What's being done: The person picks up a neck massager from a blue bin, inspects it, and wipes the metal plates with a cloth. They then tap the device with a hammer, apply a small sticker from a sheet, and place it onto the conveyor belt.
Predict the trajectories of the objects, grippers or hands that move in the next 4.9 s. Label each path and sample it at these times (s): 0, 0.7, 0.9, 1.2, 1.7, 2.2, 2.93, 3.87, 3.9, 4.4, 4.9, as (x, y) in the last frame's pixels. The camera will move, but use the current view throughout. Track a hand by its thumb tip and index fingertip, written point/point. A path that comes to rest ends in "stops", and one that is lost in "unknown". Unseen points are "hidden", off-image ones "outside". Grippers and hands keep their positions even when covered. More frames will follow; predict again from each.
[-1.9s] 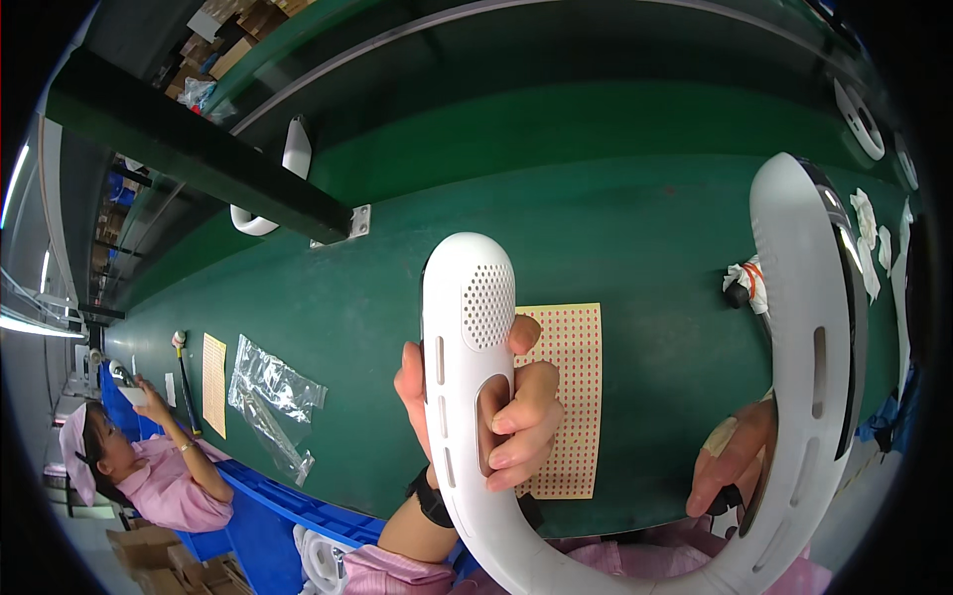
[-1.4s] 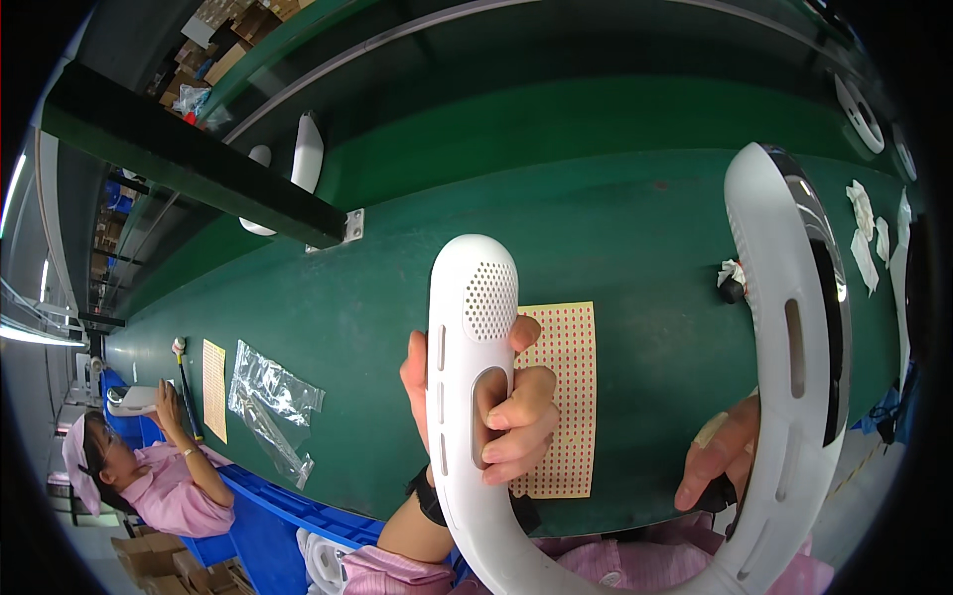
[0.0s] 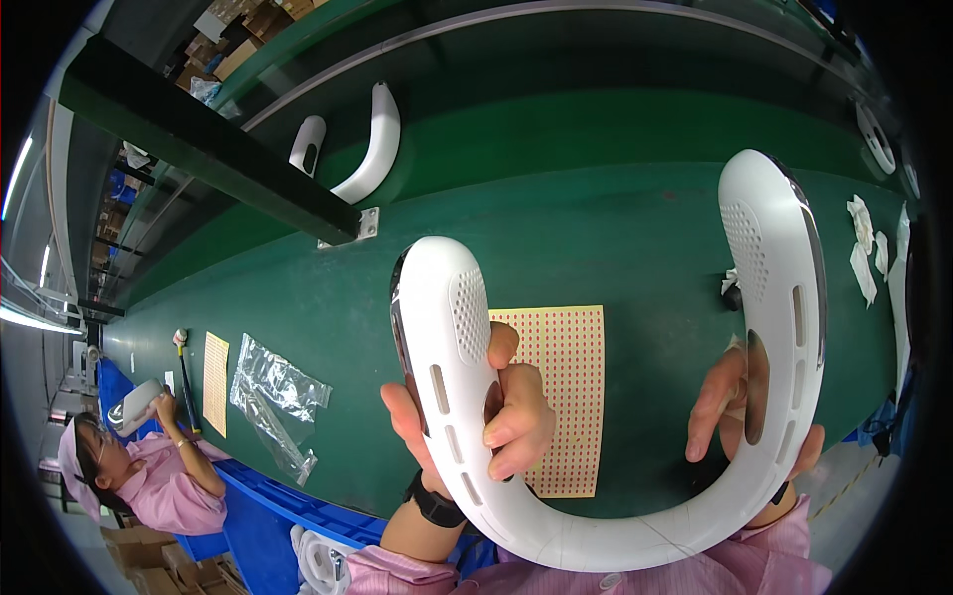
white U-shaped neck massager: (603, 544) (608, 531) (670, 526) (694, 506) (635, 521) (602, 491) (621, 558) (641, 540) (633, 540) (632, 538) (643, 449)
left hand: (342, 380)/(490, 358) (436, 395)/(549, 328) (661, 562)/(665, 379) (703, 549)/(668, 432) (517, 342)/(539, 285) (570, 314)/(586, 308) (599, 350)/(581, 307) (516, 551)/(370, 447) (521, 587)/(343, 485) outside (611, 564)/(520, 593)
right hand: (821, 439)/(733, 361) (712, 305)/(672, 317) (704, 284)/(654, 301) (695, 277)/(649, 299) (782, 513)/(766, 305) (599, 589)/(712, 421) outside/(777, 344) (765, 446)/(793, 355) (743, 434)/(775, 372) (694, 457)/(749, 351) (608, 460)/(595, 427)

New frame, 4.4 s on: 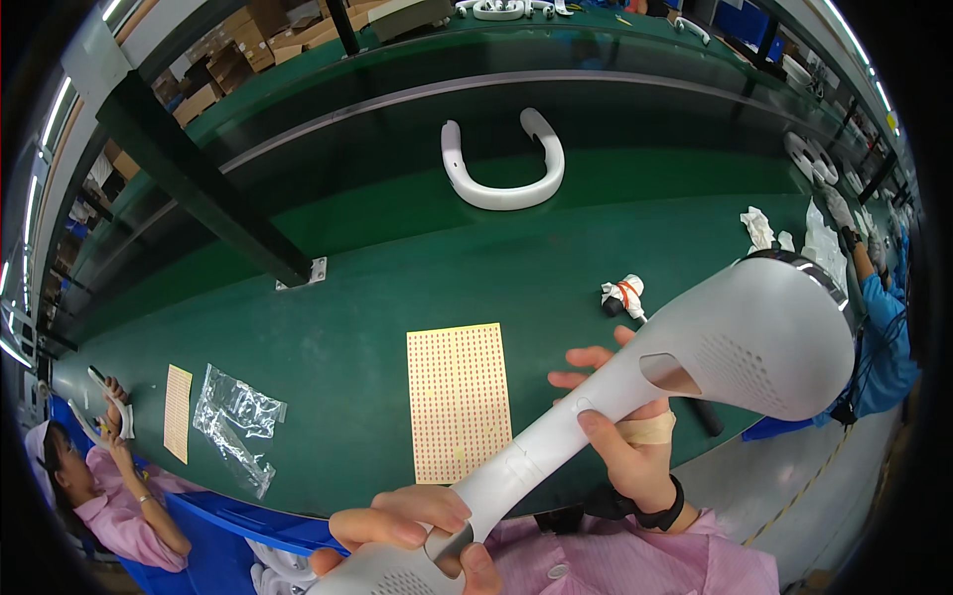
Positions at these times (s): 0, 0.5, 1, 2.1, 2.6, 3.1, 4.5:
white U-shaped neck massager: (529, 458) (537, 411) (534, 404) (471, 416) (432, 456) (412, 495) (437, 490)
black-handled hammer with cloth-wrapped head: (637, 312) (637, 312) hidden (673, 337) (566, 448) (550, 427) (546, 433)
left hand: (492, 545)/(304, 555) (533, 509)/(458, 535) (502, 520)/(427, 532) (431, 413)/(355, 366) (405, 500)/(334, 490) (409, 509)/(342, 507) (405, 494)/(344, 488)
right hand: (584, 417)/(612, 331) (513, 426)/(501, 405) (512, 449)/(504, 394) (707, 394)/(711, 365) (603, 486)/(582, 448) (603, 472)/(562, 444) (600, 477)/(564, 455)

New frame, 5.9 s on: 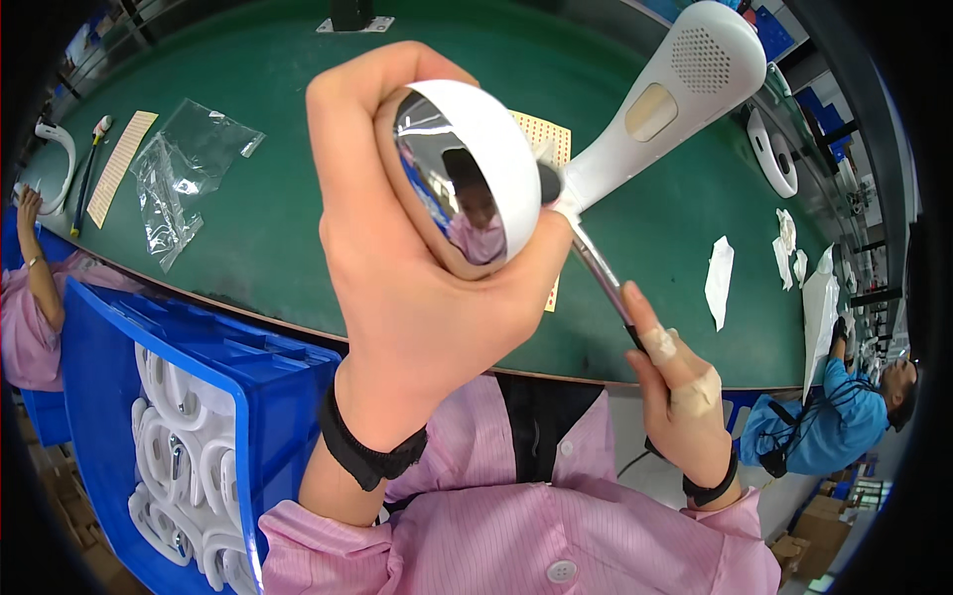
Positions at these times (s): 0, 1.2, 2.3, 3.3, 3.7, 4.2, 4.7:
white U-shaped neck massager: (578, 186) (676, 188) (603, 174) (714, 244) (710, 250) (725, 252) (741, 289)
black-handled hammer with cloth-wrapped head: (602, 274) (703, 268) (774, 258) (741, 232) stops
left hand: (505, 191)/(459, 66) (786, 119)/(738, 46) (646, 50)/outside (757, 476)/(718, 552) (732, 446)/(722, 513) (746, 451)/(754, 509) (755, 474)/(740, 527)
right hand: (641, 360)/(638, 294) (690, 336)/(693, 280) (751, 331)/(773, 288) (651, 266)/(641, 236) (646, 295)/(635, 235) (675, 274)/(679, 235) (721, 269)/(734, 242)

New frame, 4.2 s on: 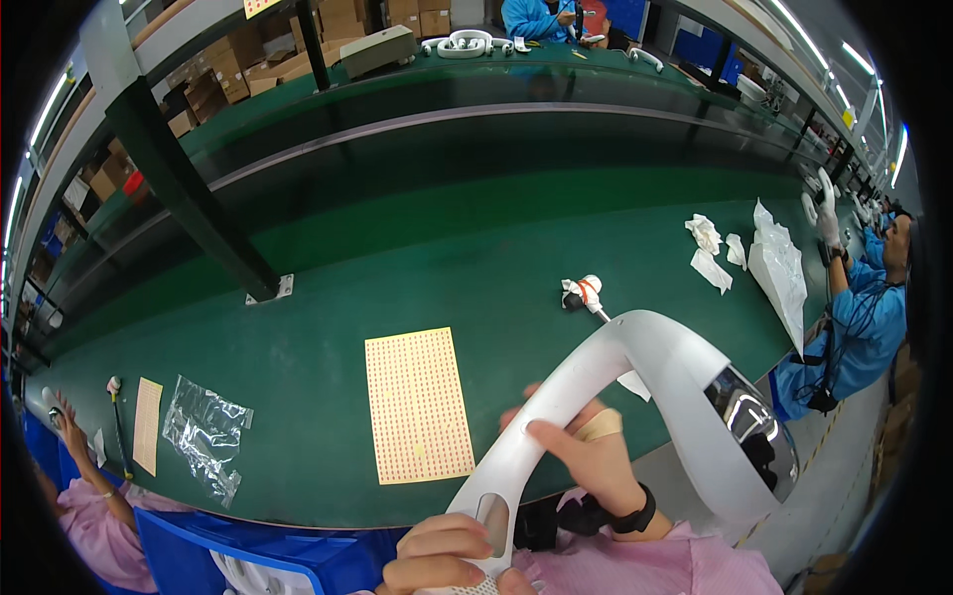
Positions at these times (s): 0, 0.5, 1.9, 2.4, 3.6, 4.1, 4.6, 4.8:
white U-shaped neck massager: (536, 419) (555, 442) (457, 423) (474, 495) hidden (618, 192) stops
left hand: (533, 567)/outside (546, 579)/outside (493, 496)/(465, 394) (387, 414)/(448, 378) outside outside outside outside
right hand: (540, 420)/(539, 382) (588, 387)/(595, 354) (492, 525)/(500, 500) (494, 528)/(487, 494) unknown

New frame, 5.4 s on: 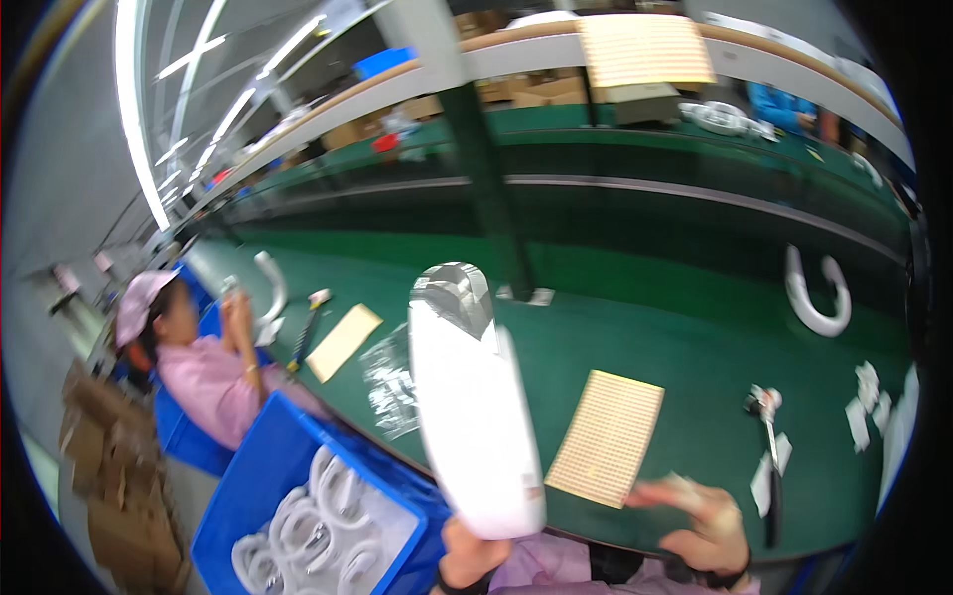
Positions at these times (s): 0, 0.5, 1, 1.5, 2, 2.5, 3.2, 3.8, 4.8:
white U-shaped neck massager: (479, 446) (700, 464) (666, 472) (623, 534) (636, 520) (641, 522) (663, 507) (669, 491) (674, 466)
left hand: (507, 515)/(514, 502) (616, 464)/(619, 402) (607, 469)/(614, 421) (550, 446)/(569, 380) (562, 441)/(589, 424) (557, 448)/(587, 408) (602, 467)/(571, 407) (589, 456)/(562, 414) (591, 540)/(537, 436)
right hand: (653, 553)/(658, 478) (624, 538)/(664, 456) (588, 563)/(639, 476) (717, 469)/(750, 414) (753, 453)/(753, 417) (757, 455)/(755, 420) (747, 488)/(782, 428) (708, 540)/(777, 437) (707, 477)/(739, 426)

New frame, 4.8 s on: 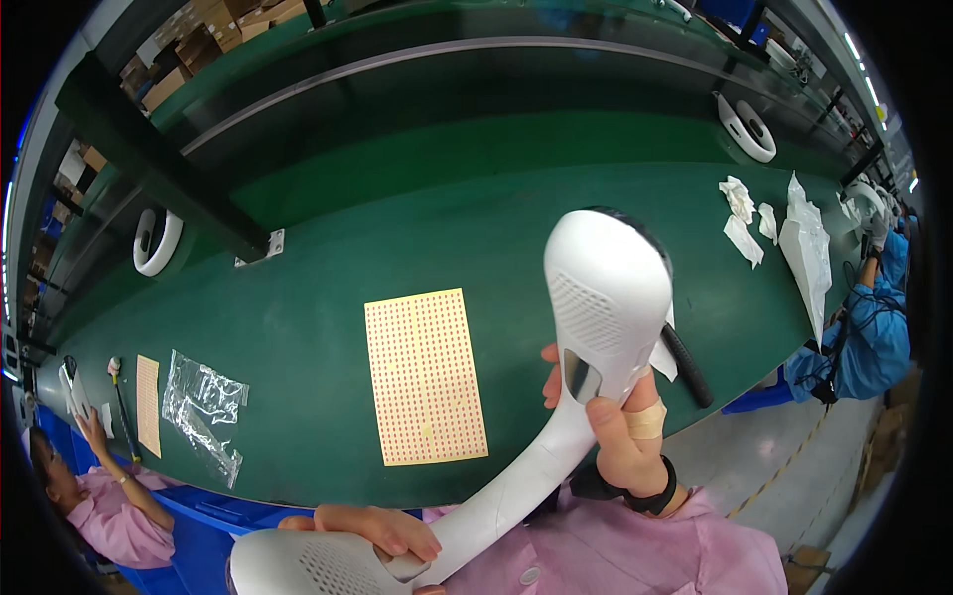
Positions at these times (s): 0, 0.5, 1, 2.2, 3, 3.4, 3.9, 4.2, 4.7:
white U-shaped neck massager: (506, 498) (499, 542) (516, 452) (542, 523) (481, 478) (493, 215) (561, 135) (582, 140) (582, 140)
left hand: outside/(290, 506) (342, 459)/(356, 373) (507, 526)/(457, 426) (400, 454)/(363, 394) (385, 395)/(372, 382) (351, 490)/(326, 441) outside outside/(330, 593) (313, 397)/(313, 377)
right hand: (581, 404)/(596, 318) (643, 447)/(536, 391) (544, 500)/(534, 364) (664, 464)/(695, 327) (574, 471)/(532, 457) (589, 212)/(568, 187) (610, 130)/(585, 113) unknown

